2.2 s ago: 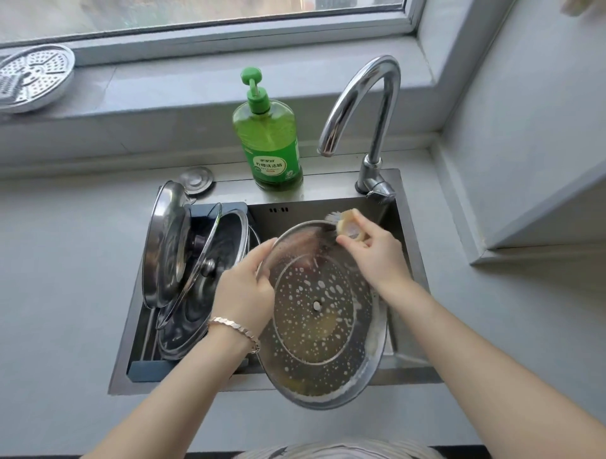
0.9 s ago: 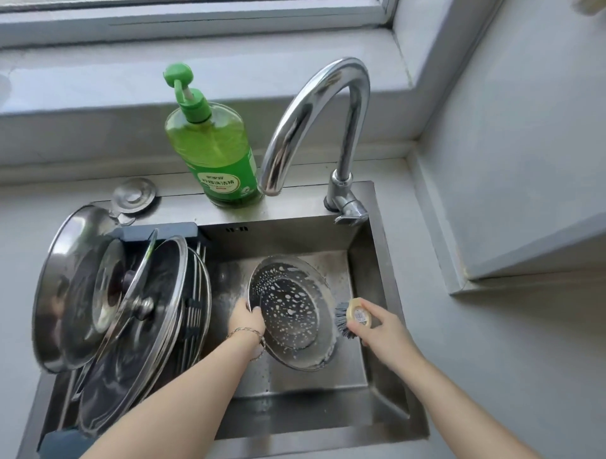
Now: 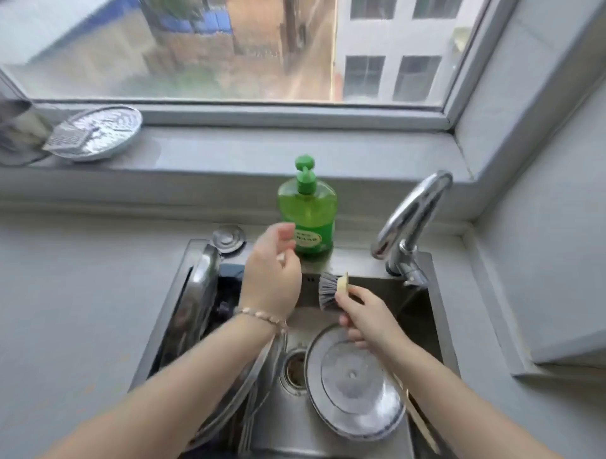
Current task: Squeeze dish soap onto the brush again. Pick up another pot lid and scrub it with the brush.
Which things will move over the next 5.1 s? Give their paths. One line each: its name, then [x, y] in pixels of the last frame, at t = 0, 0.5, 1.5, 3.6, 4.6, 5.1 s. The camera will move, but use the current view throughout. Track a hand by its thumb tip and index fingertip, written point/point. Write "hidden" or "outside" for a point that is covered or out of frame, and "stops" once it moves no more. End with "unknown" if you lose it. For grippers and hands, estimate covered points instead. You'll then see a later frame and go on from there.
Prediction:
long-handled beige dish brush: [340, 292] [316, 213] [317, 211] hidden [366, 416] [397, 413]
domed steel lid with glass center and dark knob: [192, 303] hidden hidden [327, 385] [379, 410] [384, 419]
left hand: [285, 249]/[296, 226] [318, 141]/[317, 155] [319, 152]/[326, 166] [310, 300]/[310, 294] outside/[331, 391] outside/[338, 367]
right hand: [335, 290]/[334, 292] [317, 199]/[309, 215] [319, 196]/[314, 205] [418, 350]/[426, 345] [365, 434]/[358, 376] [381, 429]/[383, 387]

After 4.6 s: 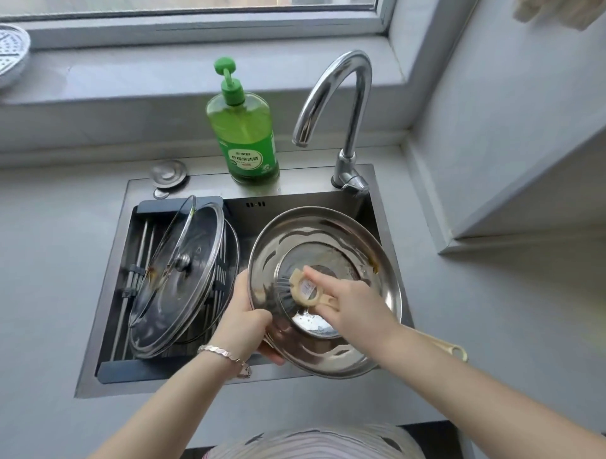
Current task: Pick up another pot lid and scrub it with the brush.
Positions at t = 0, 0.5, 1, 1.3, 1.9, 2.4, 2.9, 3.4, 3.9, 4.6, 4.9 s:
long-handled beige dish brush: [307, 289] [330, 279] [309, 276] [301, 281] [320, 254] [284, 274] [310, 225] [277, 251] [274, 267] [319, 322] [327, 316]
domed steel lid with glass center and dark knob: [325, 292] [326, 295] [323, 296] [318, 297] [314, 295] [323, 300] [332, 300] [326, 295] [328, 292] [290, 271] [285, 265]
left hand: [268, 326]/[275, 275] [276, 334]/[274, 249] [267, 331]/[266, 247] [260, 329]/[262, 246] [266, 321]/[263, 234] [267, 325]/[271, 238] [275, 330]/[270, 247] [267, 331]/[260, 245] [266, 328]/[258, 242] [252, 307]/[244, 225] [243, 302]/[233, 222]
right hand: [307, 302]/[298, 260] [316, 292]/[319, 263] [294, 291]/[300, 265] [287, 298]/[291, 271] [304, 267]/[310, 239] [272, 286]/[274, 252] [291, 229]/[307, 209] [261, 262]/[273, 234] [259, 279]/[264, 245] [301, 336]/[303, 306] [316, 322]/[317, 303]

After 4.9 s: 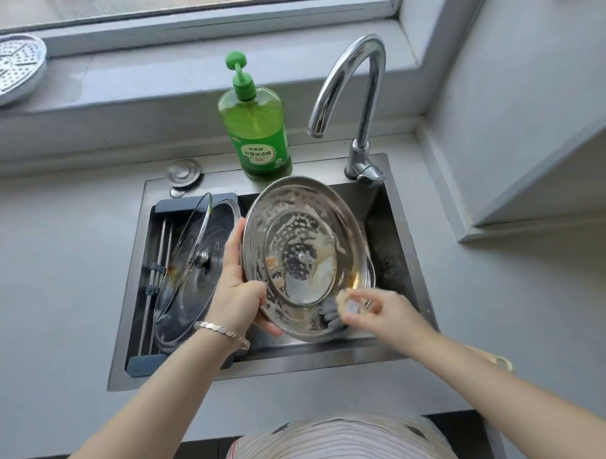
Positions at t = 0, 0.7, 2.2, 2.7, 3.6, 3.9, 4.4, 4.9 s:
long-handled beige dish brush: [348, 307] [385, 277] [344, 252] [308, 285] [325, 324] [343, 321] [306, 328] [357, 303]
domed steel lid with glass center and dark knob: [305, 257] [311, 227] [311, 263] [319, 276] [310, 259] [304, 261] [310, 263] [305, 278]
left hand: [265, 295]/[252, 216] [293, 244]/[262, 214] [292, 320]/[282, 271] [282, 335]/[282, 281] [273, 315]/[275, 257] [260, 317]/[267, 259] [263, 320]/[269, 263] [258, 328]/[267, 259]
right hand: [338, 313]/[337, 294] [345, 288]/[354, 288] [331, 258]/[330, 237] [299, 296]/[293, 267] [312, 341]/[301, 314] [330, 338]/[315, 309] [298, 343]/[284, 308] [347, 310]/[337, 287]

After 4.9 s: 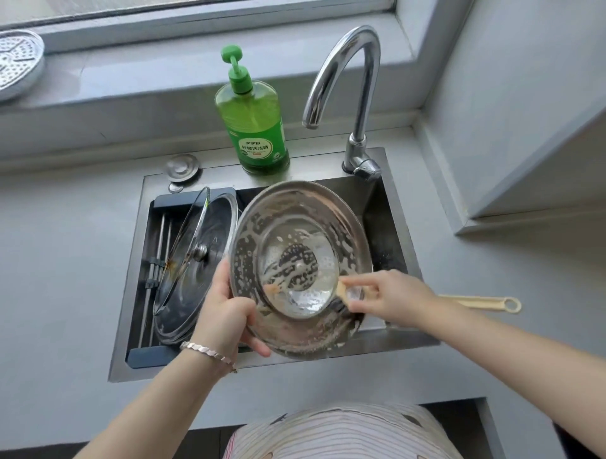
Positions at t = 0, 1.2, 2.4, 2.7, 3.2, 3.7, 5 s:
long-handled beige dish brush: [353, 293] [331, 309] [350, 230] [348, 224] [329, 214] [419, 256] [315, 243]
domed steel lid with glass center and dark knob: [300, 268] [301, 251] [337, 295] [334, 292] [339, 289] [323, 267] [309, 272]
left hand: [255, 316]/[263, 249] [264, 301]/[262, 237] [281, 331]/[291, 266] [279, 330]/[288, 265] [283, 329]/[295, 266] [278, 313]/[283, 276] [266, 211]/[267, 252]
right hand: [343, 300]/[333, 278] [322, 316]/[313, 298] [348, 239]/[337, 214] [342, 234]/[331, 208] [320, 221]/[314, 189] [381, 263]/[398, 272] [296, 262]/[296, 235]

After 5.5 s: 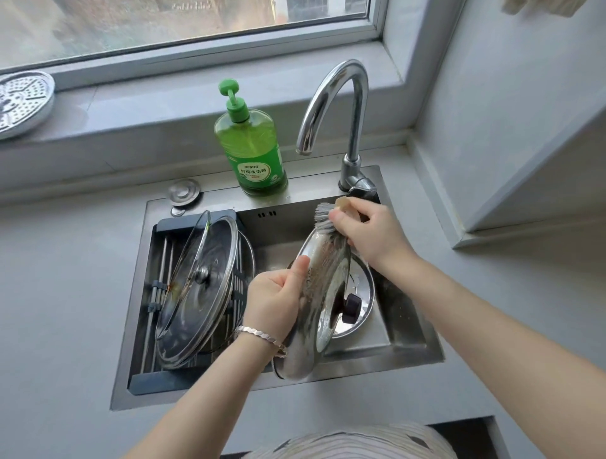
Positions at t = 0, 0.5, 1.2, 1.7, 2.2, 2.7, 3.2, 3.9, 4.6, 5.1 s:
long-handled beige dish brush: [339, 211] [322, 238] [349, 222] [331, 249] [322, 240] [374, 240] [361, 240] [328, 282] [319, 281] [333, 274]
domed steel lid with glass center and dark knob: [317, 303] [308, 309] [311, 299] [302, 295] [296, 281] [304, 272] [317, 280] [279, 273] [267, 251] [272, 254]
left hand: [307, 257]/[292, 304] [320, 288]/[296, 307] [332, 296]/[295, 312] [306, 282]/[291, 294] [293, 265]/[287, 275] [300, 272]/[296, 285] [299, 266]/[299, 263] [270, 262]/[263, 262] [242, 240]/[243, 246] [240, 241]/[246, 241]
right hand: [324, 208]/[327, 217] [311, 246]/[314, 243] [334, 222]/[338, 223] [322, 252]/[320, 250] [314, 242]/[317, 243] [344, 241]/[359, 248] [333, 270]/[341, 236] [313, 282]/[320, 294] [308, 280]/[306, 272] [327, 279]/[328, 279]

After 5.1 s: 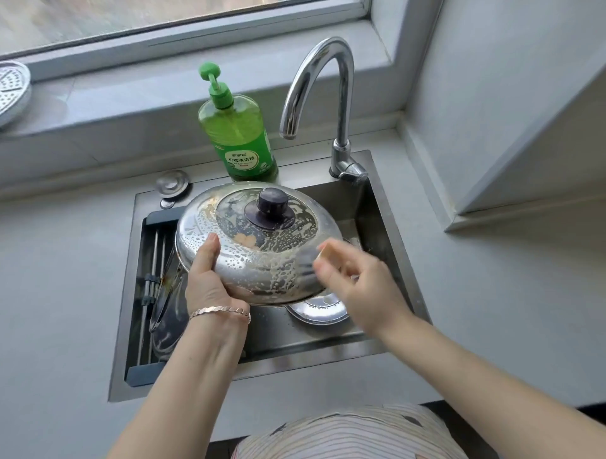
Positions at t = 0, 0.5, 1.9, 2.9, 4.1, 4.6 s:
long-handled beige dish brush: [320, 259] [359, 247] [326, 282] [372, 248] [322, 242] [333, 223]
domed steel lid with glass center and dark knob: [259, 241] [262, 236] [274, 266] [283, 273] [298, 284] [300, 289]
left hand: [225, 229]/[232, 229] [220, 228]/[231, 222] [250, 249]/[252, 247] [249, 258]/[254, 249] [305, 290]/[294, 272] [306, 287]/[304, 285]
right hand: [314, 265]/[316, 264] [359, 230]/[363, 253] [323, 273]/[330, 285] [371, 231]/[371, 253] [314, 238]/[315, 241] [328, 207]/[330, 224]

